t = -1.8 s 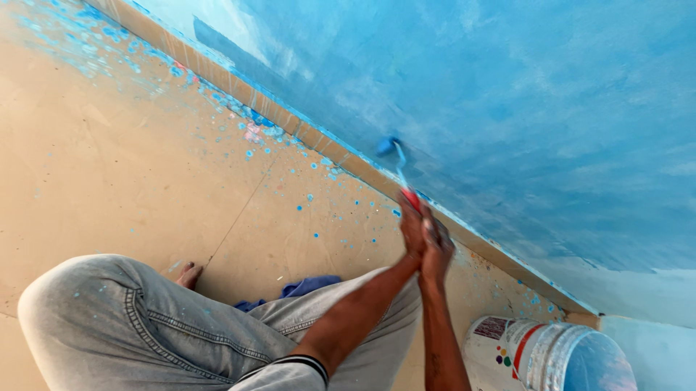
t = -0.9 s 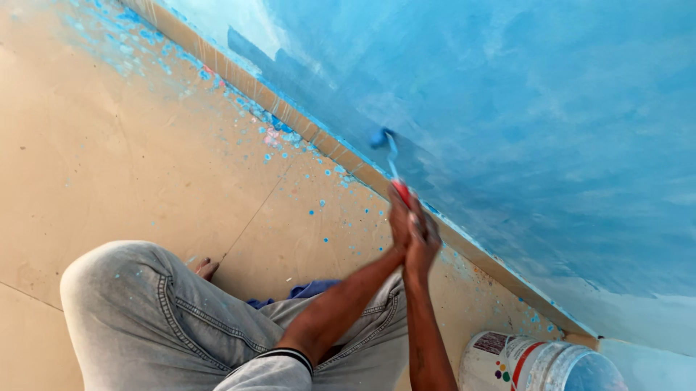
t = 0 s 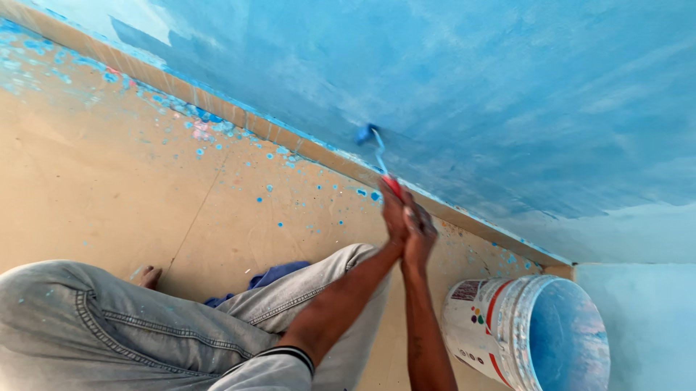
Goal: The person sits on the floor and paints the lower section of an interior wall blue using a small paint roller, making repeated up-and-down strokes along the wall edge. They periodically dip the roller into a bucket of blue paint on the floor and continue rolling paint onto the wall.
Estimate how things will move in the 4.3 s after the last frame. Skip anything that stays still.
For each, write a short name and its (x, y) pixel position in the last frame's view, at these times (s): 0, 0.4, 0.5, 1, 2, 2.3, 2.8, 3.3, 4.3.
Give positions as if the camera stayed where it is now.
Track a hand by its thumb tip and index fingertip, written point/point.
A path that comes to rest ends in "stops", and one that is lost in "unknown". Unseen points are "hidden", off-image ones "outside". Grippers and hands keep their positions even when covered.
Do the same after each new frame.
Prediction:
small paint roller with red handle: (380, 159) (298, 119) (308, 139) (252, 46) (284, 154) (316, 115) (324, 133) (303, 155) (326, 158)
left hand: (408, 172)/(374, 159) (321, 149)/(283, 110) (324, 158)/(291, 128) (293, 74)/(239, 49) (287, 179)/(271, 142) (309, 142)/(298, 106) (310, 159)/(308, 128) (288, 187)/(290, 150) (307, 179)/(305, 152)
right hand: (408, 202)/(411, 190) (312, 166)/(309, 144) (318, 176)/(312, 162) (294, 111)/(292, 95) (284, 186)/(269, 174) (309, 162)/(297, 147) (315, 177)/(301, 162) (295, 188)/(284, 179) (308, 162)/(292, 166)

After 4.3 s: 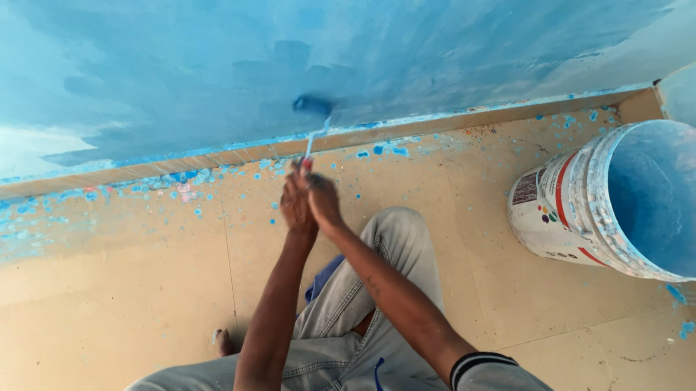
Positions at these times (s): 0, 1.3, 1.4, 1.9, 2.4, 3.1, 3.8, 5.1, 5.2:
small paint roller with red handle: (312, 135) (303, 145) (299, 145) (331, 141) (348, 139) (298, 145) (300, 125) (163, 147) (201, 144)
left hand: (309, 165)/(290, 140) (284, 188)/(284, 144) (281, 185)/(281, 143) (315, 165)/(318, 136) (327, 166)/(320, 131) (305, 158)/(302, 144) (316, 116)/(322, 109) (182, 135)/(195, 120) (212, 135)/(228, 124)
right hand: (293, 154)/(284, 164) (291, 143)/(271, 151) (286, 144)/(264, 154) (305, 139)/(295, 137) (330, 143)/(313, 145) (292, 159)/(305, 157) (322, 141)/(336, 132) (171, 154)/(190, 146) (207, 160)/(229, 150)

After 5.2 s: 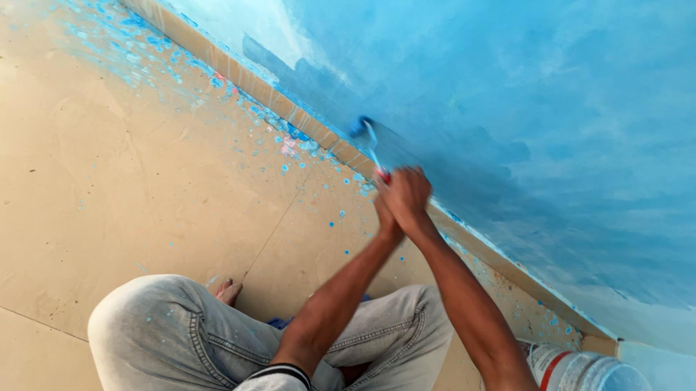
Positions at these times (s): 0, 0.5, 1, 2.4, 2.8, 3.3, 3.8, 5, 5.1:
small paint roller with red handle: (372, 152) (334, 111) (343, 85) (376, 64) (352, 127) (368, 160) (420, 123) (503, 84) (489, 105)
left hand: (392, 157)/(404, 157) (366, 125)/(375, 136) (353, 105)/(369, 118) (368, 100)/(354, 96) (359, 148)/(353, 143) (371, 181)/(366, 178) (405, 156)/(400, 149) (493, 150)/(475, 134) (486, 171)/(467, 149)
right hand: (363, 166)/(383, 173) (329, 132)/(352, 141) (333, 115)/(354, 124) (337, 86)/(341, 95) (323, 141)/(333, 151) (341, 172)/(351, 176) (390, 147)/(388, 144) (469, 134)/(467, 139) (457, 150)/(457, 157)

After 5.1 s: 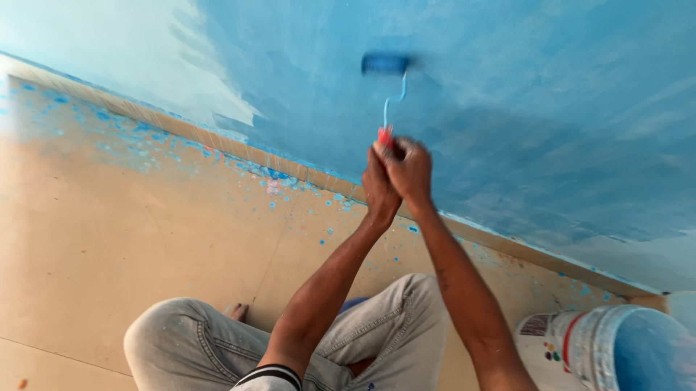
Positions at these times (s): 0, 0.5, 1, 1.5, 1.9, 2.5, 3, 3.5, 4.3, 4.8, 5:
small paint roller with red handle: (387, 101) (360, 73) (394, 125) (381, 178) (468, 105) (476, 151) (431, 188) (415, 204) (460, 110) (435, 142) (505, 55)
left hand: (404, 151)/(387, 139) (371, 109)/(365, 91) (386, 161)/(376, 140) (381, 208)/(368, 192) (437, 155)/(429, 137) (440, 182)/(437, 161) (422, 223)/(414, 200) (422, 232)/(409, 219) (459, 173)/(448, 159) (434, 184)/(426, 176) (482, 129)/(466, 116)
right hand: (374, 142)/(383, 148) (344, 103)/(363, 117) (362, 148)/(362, 149) (354, 192)/(355, 204) (428, 138)/(421, 144) (441, 170)/(436, 166) (413, 201)/(407, 198) (399, 216)/(398, 214) (436, 158)/(438, 154) (415, 172)/(414, 173) (466, 110)/(459, 111)

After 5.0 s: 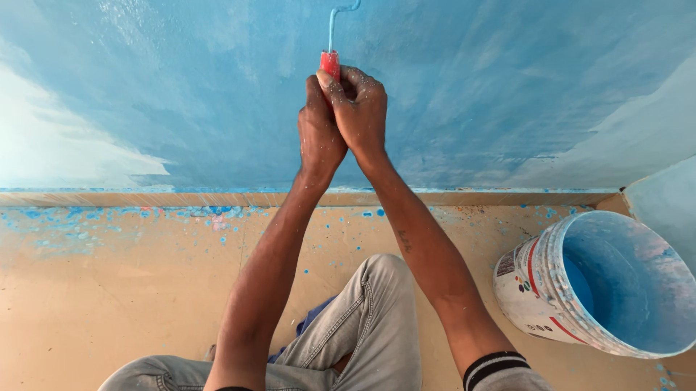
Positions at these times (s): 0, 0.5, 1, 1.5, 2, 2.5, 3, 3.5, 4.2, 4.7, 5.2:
small paint roller with red handle: (333, 22) (308, 70) (312, 126) (276, 71) (343, 12) (300, 89) (295, 134) (294, 7) outside outside (243, 87)
left hand: (343, 97)/(328, 90) (333, 124)/(327, 113) (320, 155)/(321, 137) (320, 118)/(301, 95) (286, 81)/(283, 63) (293, 136)/(285, 131) (301, 166)/(292, 154) (304, 99)/(281, 65) (259, 48)/(239, 21) outside (260, 124)/(252, 101)
right hand: (325, 85)/(326, 88) (308, 125)/(319, 119) (308, 160)/(320, 159) (280, 121)/(301, 127) (298, 42)/(288, 62) (277, 123)/(280, 137) (278, 164)/(286, 164) (278, 74)/(285, 89) (223, 19)/(241, 34) outside (237, 132)/(257, 129)

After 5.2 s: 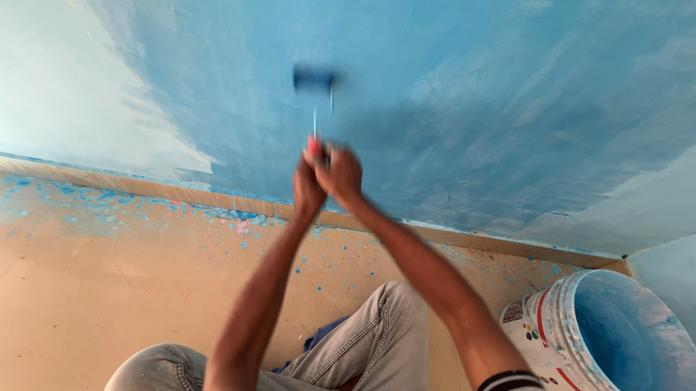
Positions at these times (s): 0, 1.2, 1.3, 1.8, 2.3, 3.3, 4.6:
small paint roller with red handle: (315, 111) (323, 150) (333, 167) (248, 86) (271, 0) (310, 75) (362, 8)
left hand: (325, 144)/(321, 124) (342, 176)/(335, 162) (350, 192)/(348, 181) (267, 124)/(281, 124) (263, 49)/(253, 26) (310, 135)/(299, 111) (360, 40)/(354, 8)
right hand: (300, 148)/(315, 149) (320, 182)/(337, 181) (327, 198)/(345, 199) (250, 130)/(276, 131) (251, 12)/(262, 44) (289, 118)/(301, 130) outside/(371, 20)

